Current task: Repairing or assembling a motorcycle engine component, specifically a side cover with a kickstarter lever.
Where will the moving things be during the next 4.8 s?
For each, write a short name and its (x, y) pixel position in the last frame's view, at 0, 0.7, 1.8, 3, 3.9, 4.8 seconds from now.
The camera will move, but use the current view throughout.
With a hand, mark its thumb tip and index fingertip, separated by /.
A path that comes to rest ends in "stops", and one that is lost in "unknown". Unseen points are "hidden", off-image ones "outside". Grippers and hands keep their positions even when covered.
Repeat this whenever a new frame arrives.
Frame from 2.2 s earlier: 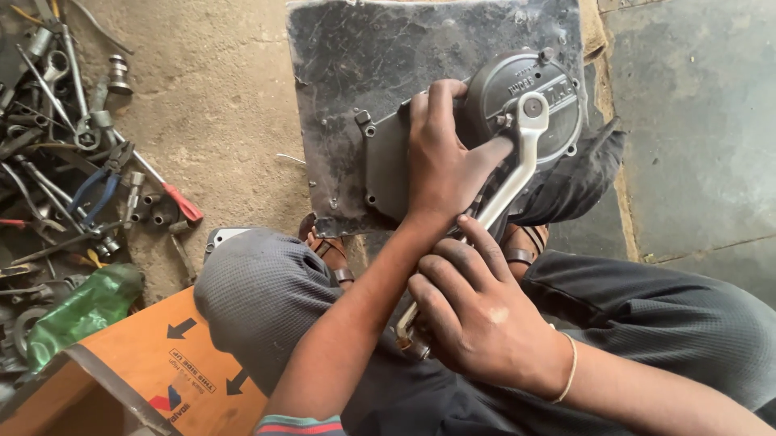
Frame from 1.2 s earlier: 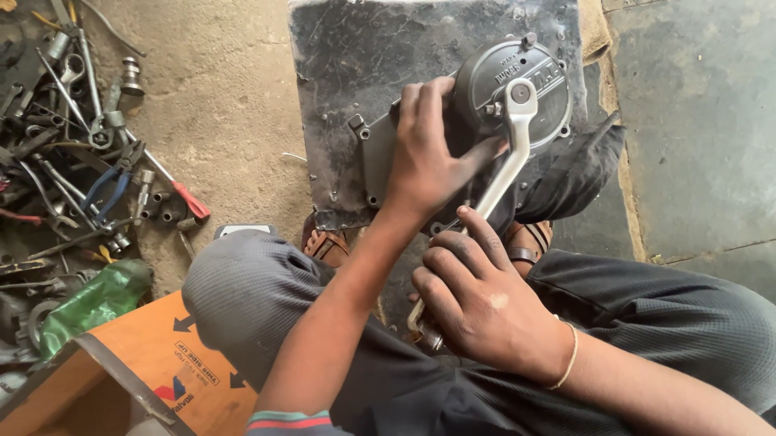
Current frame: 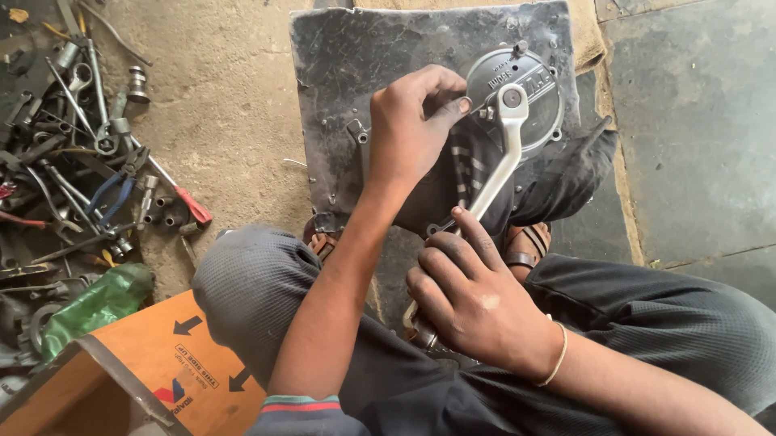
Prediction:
dark grey engine side cover with silver kickstarter lever: (470, 133) (478, 133) (472, 130) (507, 135) (506, 159) (471, 141)
black rag with white stripes: (540, 188) (547, 184) (544, 184) (557, 195) (534, 204) (529, 191)
left hand: (464, 102)/(461, 85) (478, 143)/(471, 113) (494, 132)/(474, 52) (497, 134)/(508, 84) (501, 103)/(498, 41) (471, 103)/(451, 89)
right hand: (423, 302)/(416, 272) (427, 301)/(419, 268) (427, 304)/(418, 278) (429, 318)/(438, 298) (435, 348)/(450, 319) (464, 297)/(416, 266)

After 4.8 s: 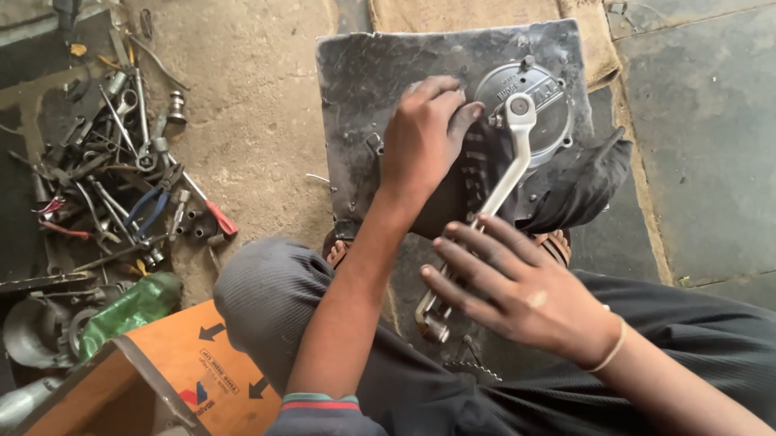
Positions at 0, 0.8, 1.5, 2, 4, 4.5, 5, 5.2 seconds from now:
dark grey engine side cover with silver kickstarter lever: (479, 145) (456, 110) stops
black rag with white stripes: (540, 194) (557, 177) (480, 327) (582, 205) hidden (587, 202) (540, 200) (526, 202)
left hand: (479, 109)/(460, 97) (475, 299)/(469, 290) (482, 377)/(513, 355) (514, 315)/(524, 303) unknown
right hand: (472, 297)/(423, 265) (497, 272)/(493, 255) (510, 300)/(494, 290) (647, 161)/(635, 156) (640, 182)/(645, 178) (622, 220)/(627, 199) (586, 218)/(588, 198) (578, 227)/(577, 204)

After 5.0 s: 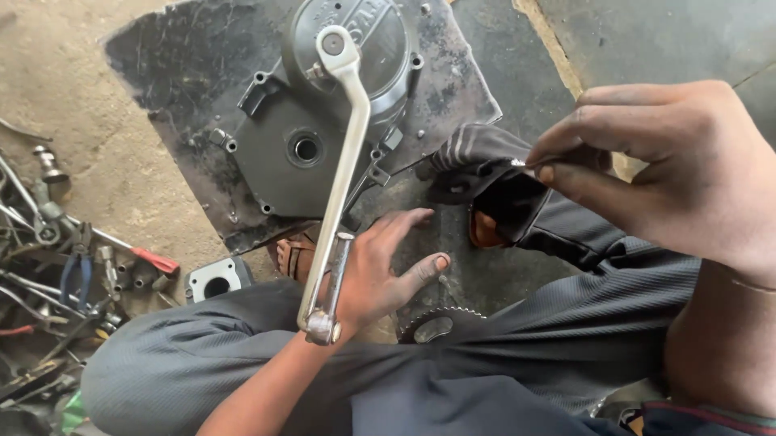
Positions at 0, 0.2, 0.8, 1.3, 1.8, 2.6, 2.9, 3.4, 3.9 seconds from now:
black rag with white stripes: (485, 176) (470, 183) (481, 204) (482, 218) (485, 252) (449, 218) (448, 217) (443, 222) (450, 223)
left hand: (445, 261)/(420, 204) (445, 260)/(425, 206) (443, 256)/(416, 188) (446, 264)/(420, 192) (486, 273)/(470, 209) (461, 235)/(451, 220) (458, 237)/(449, 216) (459, 237)/(446, 211) (439, 222)/(432, 213)
right hand: (546, 176)/(539, 153) (540, 191)/(529, 165) (536, 203)/(521, 181) (538, 223)/(524, 220) (488, 244)/(467, 227) (484, 246)/(470, 227) (487, 232)/(473, 218) (461, 255)/(459, 213) (438, 224)/(452, 206)

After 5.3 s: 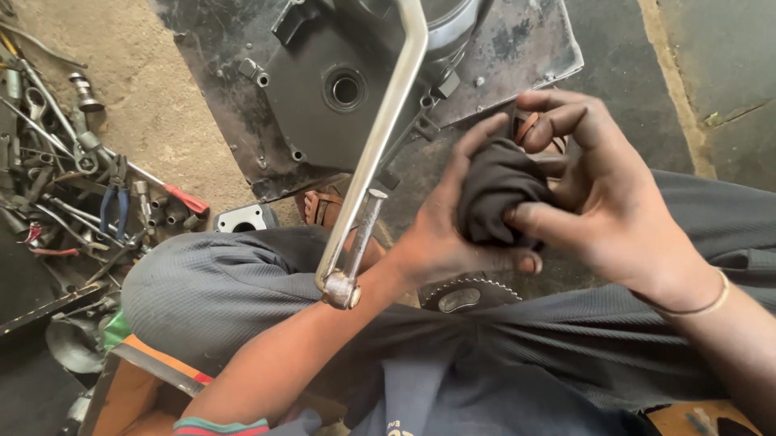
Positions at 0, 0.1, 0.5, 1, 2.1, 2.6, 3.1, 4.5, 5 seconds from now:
black rag with white stripes: (500, 191) (489, 183) (469, 175) (510, 183) (430, 190) (444, 202) (462, 206) hidden hidden
left hand: (531, 275)/(497, 122) (527, 250)/(490, 130) (477, 180)/(469, 143) (481, 192)/(502, 180) (444, 272)/(444, 253) (449, 245)/(430, 238) (446, 258)/(445, 252) unknown
right hand: (517, 219)/(530, 152) (515, 214)/(526, 148) (469, 207)/(492, 125) (513, 214)/(478, 132) (425, 230)/(399, 165) (435, 240)/(419, 158) (439, 211)/(446, 177) (434, 193)/(423, 170) (440, 198)/(437, 174)

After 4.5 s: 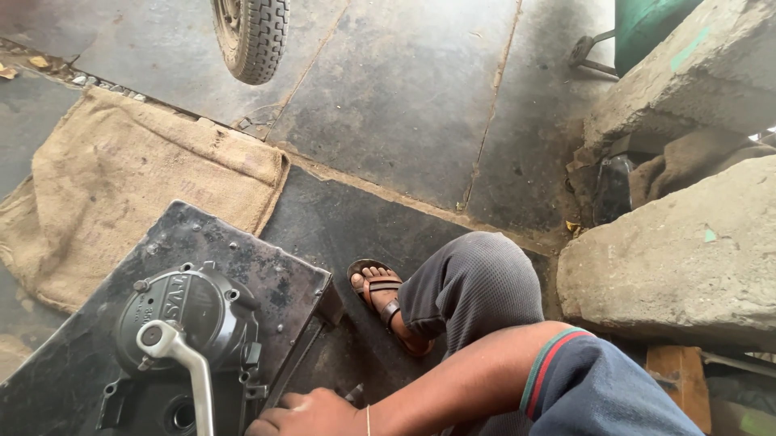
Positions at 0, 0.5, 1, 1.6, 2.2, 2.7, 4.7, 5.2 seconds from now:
right hand: outside/(257, 430) outside/(260, 432) outside/(266, 424) outside/(227, 428) outside outside outside outside

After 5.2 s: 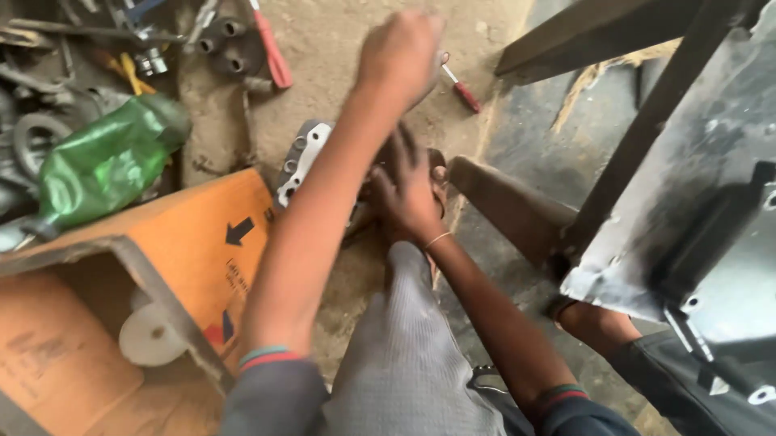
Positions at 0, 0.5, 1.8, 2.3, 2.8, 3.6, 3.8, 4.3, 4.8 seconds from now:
dark grey engine side cover with silver kickstarter lever: (734, 297) (734, 297) (734, 297) (760, 207) (737, 212) (736, 213) (734, 218) (765, 240) outside
black rag with white stripes: (382, 163) (438, 113) stops
small red-handled screwdriver: (458, 86) (462, 111) outside outside outside outside outside outside outside
left hand: (442, 55)/(432, 41) (447, 97)/(448, 91) (696, 348)/(719, 313) (716, 290)/(755, 272) (723, 297)/(748, 267) (739, 290)/(748, 273) (733, 286)/(754, 266) (760, 280)/outside (757, 281)/outside
right hand: (384, 171)/(407, 128) (443, 249)/(450, 208) (738, 404)/outside (741, 394)/(760, 376) (723, 378)/(743, 359) (746, 383)/(763, 351) (744, 383)/(766, 355) (710, 362)/(743, 341) (767, 372)/outside

